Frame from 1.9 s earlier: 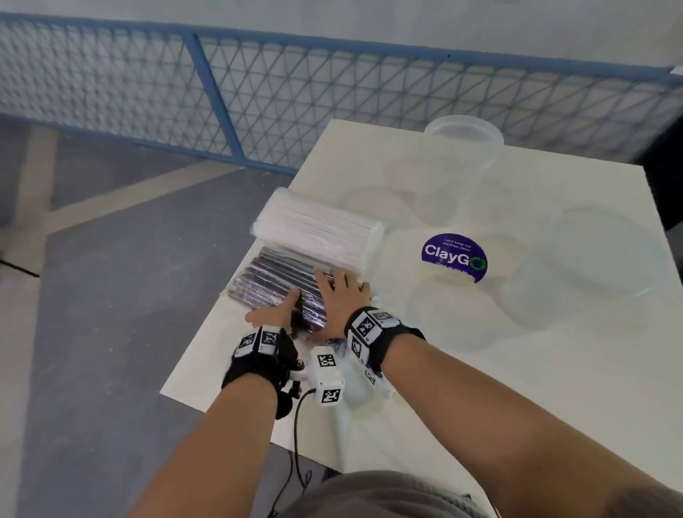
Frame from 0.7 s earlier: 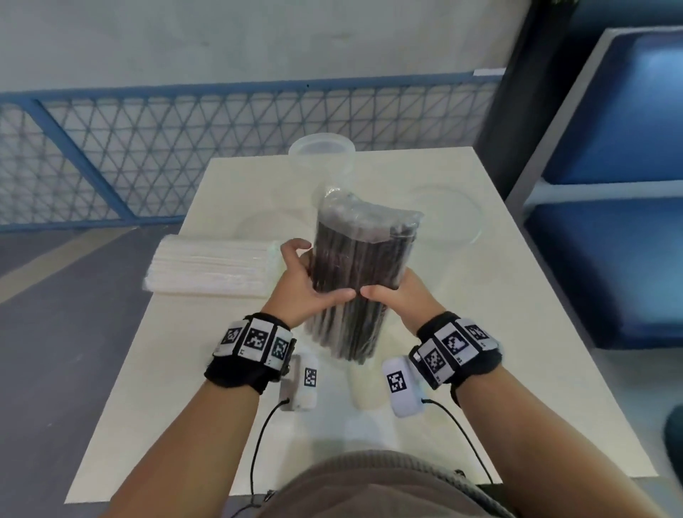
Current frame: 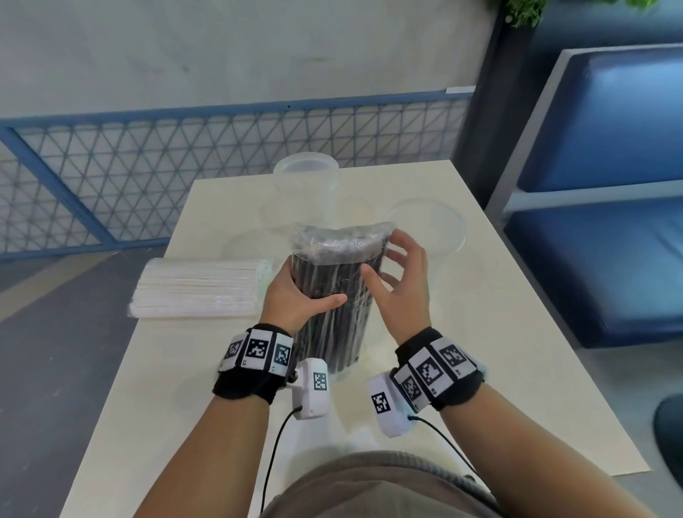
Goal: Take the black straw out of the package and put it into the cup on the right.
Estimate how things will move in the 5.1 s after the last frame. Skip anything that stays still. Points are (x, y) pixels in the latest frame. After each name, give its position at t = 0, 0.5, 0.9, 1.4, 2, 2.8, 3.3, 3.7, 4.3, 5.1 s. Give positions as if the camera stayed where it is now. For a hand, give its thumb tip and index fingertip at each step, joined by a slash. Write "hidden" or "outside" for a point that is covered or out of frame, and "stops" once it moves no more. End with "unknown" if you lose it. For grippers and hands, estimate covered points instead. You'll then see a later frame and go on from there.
clear plastic package of black straws: (336, 294) (329, 286) (325, 284) (327, 281) (339, 274) (342, 281) (345, 283) (350, 282) (341, 279) (342, 276)
bunch of black straws: hidden hidden hidden hidden hidden hidden hidden (385, 200) (377, 190) (389, 163)
left hand: (347, 295)/(316, 259) (339, 294)/(306, 255) (338, 290)/(304, 256) (337, 290)/(303, 254) (348, 298)/(319, 256) (354, 296)/(325, 261) (363, 299)/(336, 257) (359, 297)/(330, 258) (358, 299)/(333, 257) (356, 281)/(337, 240)
right hand: (365, 266)/(392, 235) (368, 241)/(377, 238) (370, 238)/(367, 242) (379, 233)/(382, 218) (365, 189)/(366, 188) (348, 253)/(333, 230) (368, 249)/(357, 250) (395, 186)/(389, 185) (345, 207)/(387, 193) (358, 186)/(356, 171)

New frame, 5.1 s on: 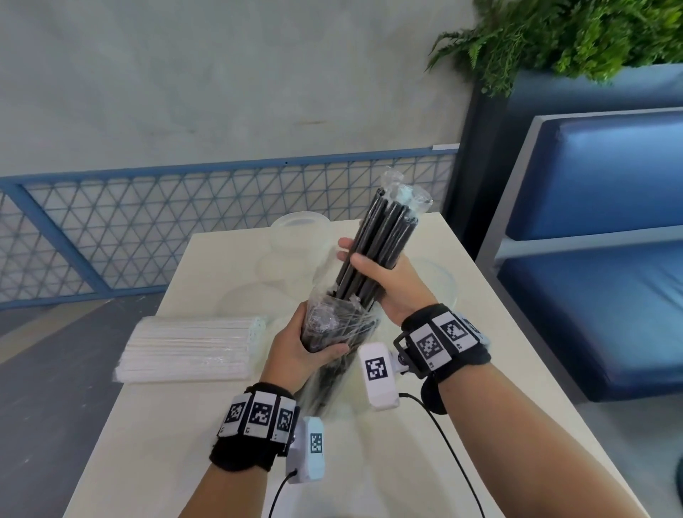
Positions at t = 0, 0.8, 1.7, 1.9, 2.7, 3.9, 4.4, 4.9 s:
bunch of black straws: (374, 251) (429, 228) (403, 284) stops
left hand: (348, 347)/(329, 305) (338, 338)/(322, 305) (347, 327)/(321, 291) (343, 328)/(320, 293) (345, 346)/(322, 305) (341, 340)/(319, 300) stops
right hand: (349, 256)/(347, 240) (406, 208)/(412, 207) (391, 253)/(422, 230) (386, 243)/(406, 225) (356, 289)/(346, 257) (334, 329)/(344, 297) (331, 321)/(344, 310) (369, 246)/(379, 243)

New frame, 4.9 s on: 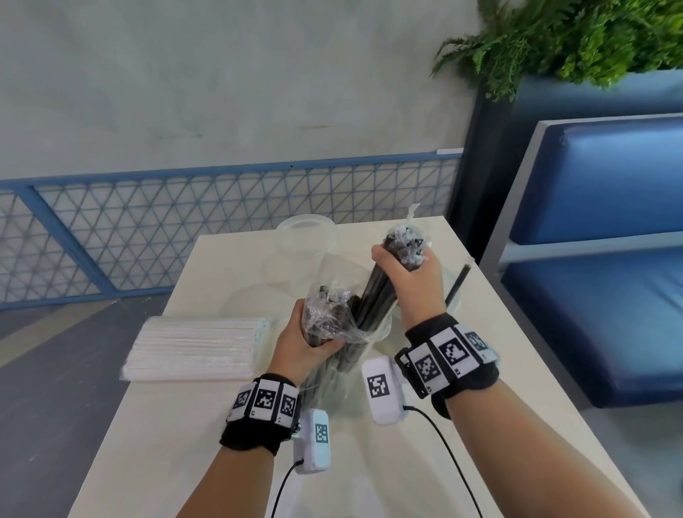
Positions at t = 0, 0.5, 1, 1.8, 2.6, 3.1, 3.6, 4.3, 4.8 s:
bunch of black straws: (379, 290) (397, 265) (418, 246) (429, 251) hidden hidden hidden hidden hidden
bunch of black straws: hidden hidden hidden hidden hidden hidden (361, 315) (388, 280) (419, 265)
left hand: (347, 339)/(326, 302) (347, 343)/(330, 304) (352, 339)/(329, 299) (349, 332)/(324, 297) (347, 337)/(325, 302) (355, 352)/(333, 309) (348, 343)/(337, 317) (357, 344)/(344, 315) (353, 345)/(341, 320)
right hand: (373, 247)/(383, 245) (369, 264)/(377, 260) (378, 257)/(385, 255) (401, 254)/(424, 242) (351, 306)/(360, 276) (334, 328)/(341, 304) (340, 306)/(346, 290) (363, 281)/(369, 273) (402, 248)/(409, 245)

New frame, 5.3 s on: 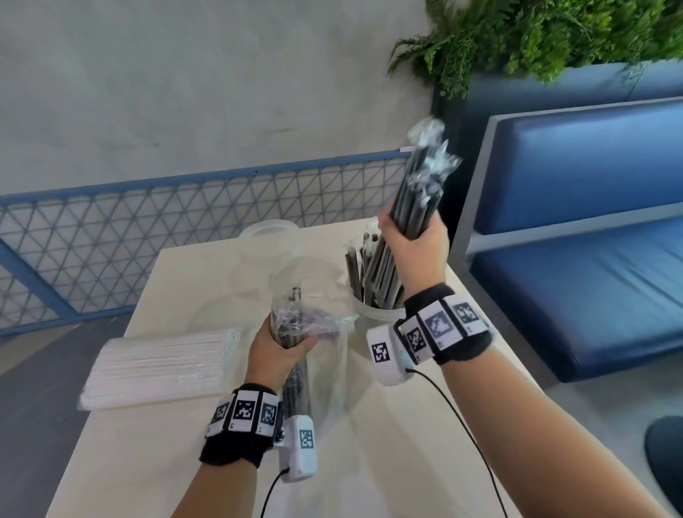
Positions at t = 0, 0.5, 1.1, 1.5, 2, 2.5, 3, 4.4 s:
clear plastic package of black straws: (313, 344) (313, 340) (315, 338) (314, 340) (305, 347) (316, 345) (319, 339) (304, 324)
bunch of black straws: (409, 219) (378, 260) hidden hidden hidden hidden hidden hidden
bunch of black straws: hidden hidden hidden hidden hidden (320, 343) (338, 281) (364, 249)
left hand: (317, 337)/(296, 317) (319, 337)/(300, 316) (318, 339)/(301, 318) (320, 340)/(303, 317) (332, 362)/(304, 313) (344, 368)/(320, 321) (326, 355)/(314, 338) (298, 322)/(309, 321)
right hand: (384, 213)/(395, 212) (359, 250)/(393, 213) (349, 219)/(362, 180) (361, 250)/(349, 247) (293, 350)/(303, 315) (301, 327)/(306, 324) (317, 268)/(323, 260) (343, 230)/(371, 177)

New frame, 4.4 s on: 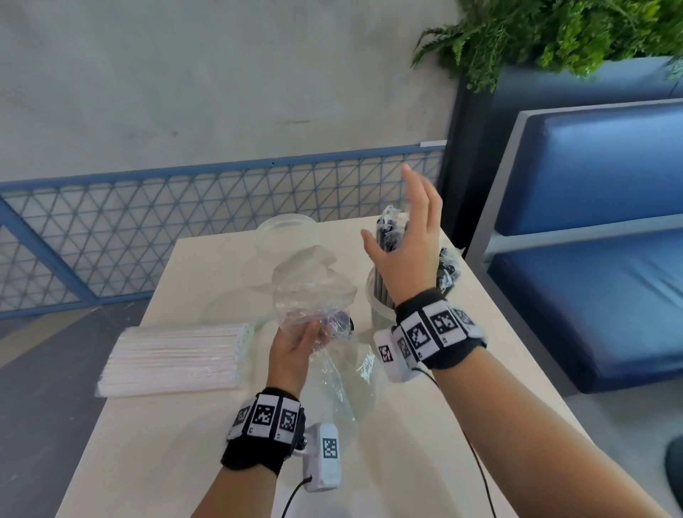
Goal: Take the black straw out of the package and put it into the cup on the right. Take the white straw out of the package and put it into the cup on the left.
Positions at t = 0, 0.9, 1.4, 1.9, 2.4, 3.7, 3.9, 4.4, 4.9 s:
clear plastic package of black straws: (323, 326) (316, 340) (342, 375) (399, 386) (435, 397) (410, 429) stops
left hand: (315, 322)/(326, 322) (286, 322)/(302, 317) (307, 355)/(242, 327) (310, 359)/(313, 377) (365, 397)/(378, 381) (404, 409)/(374, 371) (393, 333)/(352, 279) (421, 309)/(398, 251) (410, 278)/(386, 209)
right hand: (367, 230)/(400, 175) (376, 328)/(379, 326) (403, 368)/(402, 361) (470, 362)/(477, 354) (444, 422)/(459, 379) (447, 417)/(466, 355) (432, 329)/(471, 274) (392, 292)/(428, 237) (394, 260)/(423, 208)

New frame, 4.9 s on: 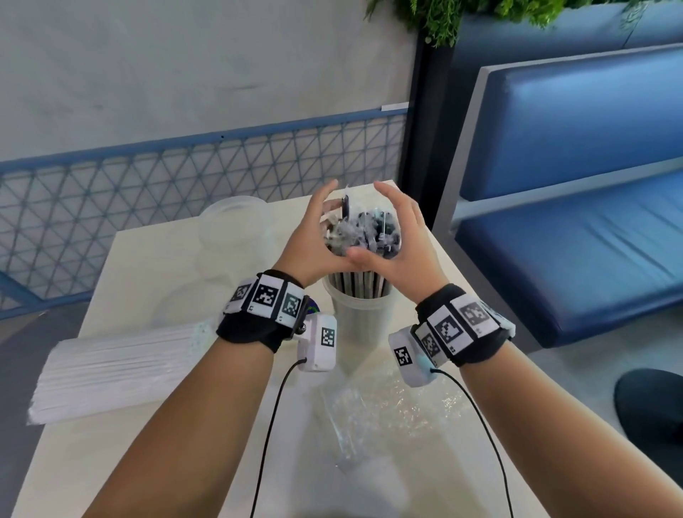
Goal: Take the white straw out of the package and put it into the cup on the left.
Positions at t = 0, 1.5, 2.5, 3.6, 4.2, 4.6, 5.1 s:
empty clear plastic cup: (238, 239) (238, 239) hidden (264, 321) stops
package of white straws: (120, 371) (120, 371) (120, 371) (120, 371) (125, 373) (111, 357) (156, 358)

